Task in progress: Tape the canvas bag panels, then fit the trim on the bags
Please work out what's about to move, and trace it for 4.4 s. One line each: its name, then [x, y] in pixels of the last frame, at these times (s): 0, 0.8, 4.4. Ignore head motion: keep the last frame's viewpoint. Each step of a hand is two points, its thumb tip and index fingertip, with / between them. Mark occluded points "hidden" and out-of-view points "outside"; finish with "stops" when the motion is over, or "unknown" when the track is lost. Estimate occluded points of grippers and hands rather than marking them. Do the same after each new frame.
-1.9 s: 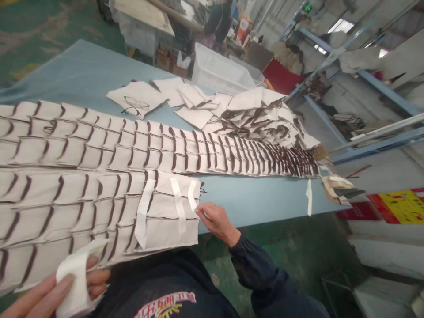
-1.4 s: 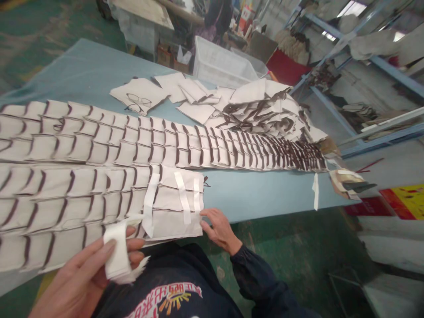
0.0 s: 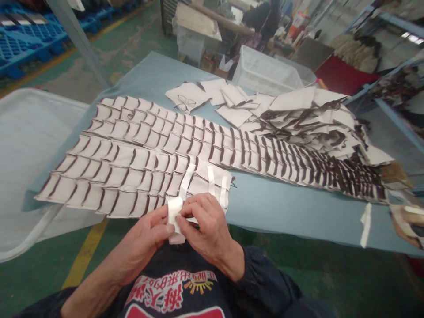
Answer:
roll of white tape: [176, 221] [170, 229] [134, 208]
white tape strip: hidden [181, 202] [198, 181]
left hand: [180, 225]/[189, 210] [172, 233]/[181, 237] [141, 203]/[142, 197]
right hand: [179, 213]/[180, 222] [181, 194]/[187, 202] [210, 200]/[201, 208]

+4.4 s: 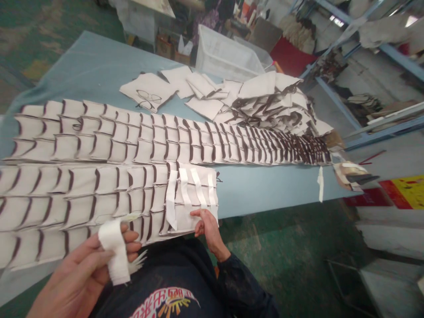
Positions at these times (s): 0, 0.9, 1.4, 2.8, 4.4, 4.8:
roll of white tape: [116, 252] [110, 257] [118, 257] hidden hidden [77, 277]
white tape strip: hidden hidden hidden [173, 194] [154, 181] [146, 198]
left hand: [124, 244]/[123, 233] [103, 260]/[127, 225] [113, 262]/[134, 228] unknown
right hand: [201, 208]/[194, 217] [112, 276]/[102, 271] [129, 262]/[116, 266] [187, 129]/[189, 135] [148, 196]/[148, 200] [148, 223]/[144, 223]

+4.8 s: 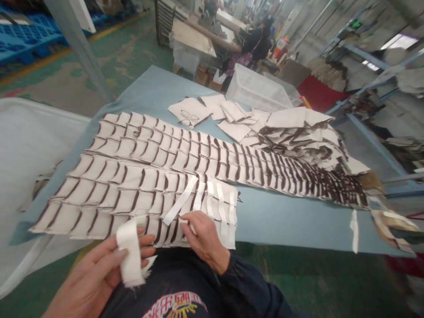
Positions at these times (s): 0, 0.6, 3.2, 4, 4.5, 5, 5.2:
roll of white tape: [131, 253] [156, 250] hidden hidden [33, 248] outside [12, 262]
twisted white tape strip: hidden hidden [179, 163] [157, 195] [144, 197] stops
left hand: [133, 243]/[140, 231] [161, 245]/[170, 232] unknown
right hand: [183, 223]/[180, 222] [165, 251]/[158, 253] [185, 156]/[184, 159] [143, 224]/[145, 222] [77, 237]/[70, 238] [8, 265]/outside [15, 264]/[12, 270]

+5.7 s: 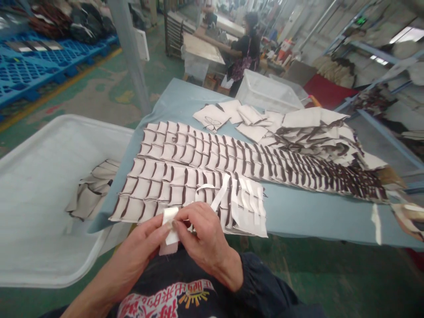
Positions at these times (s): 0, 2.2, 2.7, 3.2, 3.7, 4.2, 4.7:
roll of white tape: [170, 231] hidden hidden [137, 242] [144, 232] [158, 241] [164, 242]
white tape strip: hidden [207, 153] [191, 183] [186, 190] stops
right hand: [175, 219]/[175, 228] [210, 143]/[207, 146] [180, 200]/[179, 202] [180, 213]/[176, 212] [147, 238]/[144, 233] [158, 248]/[152, 238] [175, 240]/[162, 236]

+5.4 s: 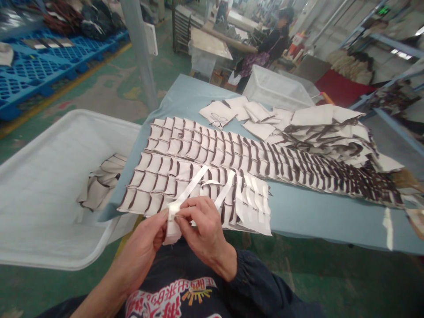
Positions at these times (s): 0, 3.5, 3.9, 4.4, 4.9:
roll of white tape: [172, 223] hidden [88, 192] [111, 202] [121, 207]
white tape strip: hidden [164, 182] [156, 172] stops
right hand: [179, 213]/[177, 220] [156, 207]/[151, 205] [104, 196]/[93, 190] [118, 205]/[108, 201] [127, 202]/[122, 207]

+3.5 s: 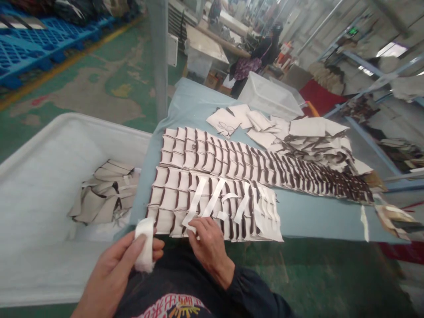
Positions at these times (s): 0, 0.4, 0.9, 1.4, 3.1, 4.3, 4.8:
roll of white tape: hidden [162, 237] [176, 241] [186, 245] hidden hidden hidden
white tape strip: hidden hidden hidden hidden [193, 212] [201, 163] [187, 185]
right hand: [191, 229]/[187, 228] [175, 239]/[170, 236] [180, 242]/[174, 241] [190, 239]/[187, 245] [226, 148]/[228, 153] [205, 153]/[203, 156] [179, 195]/[179, 199]

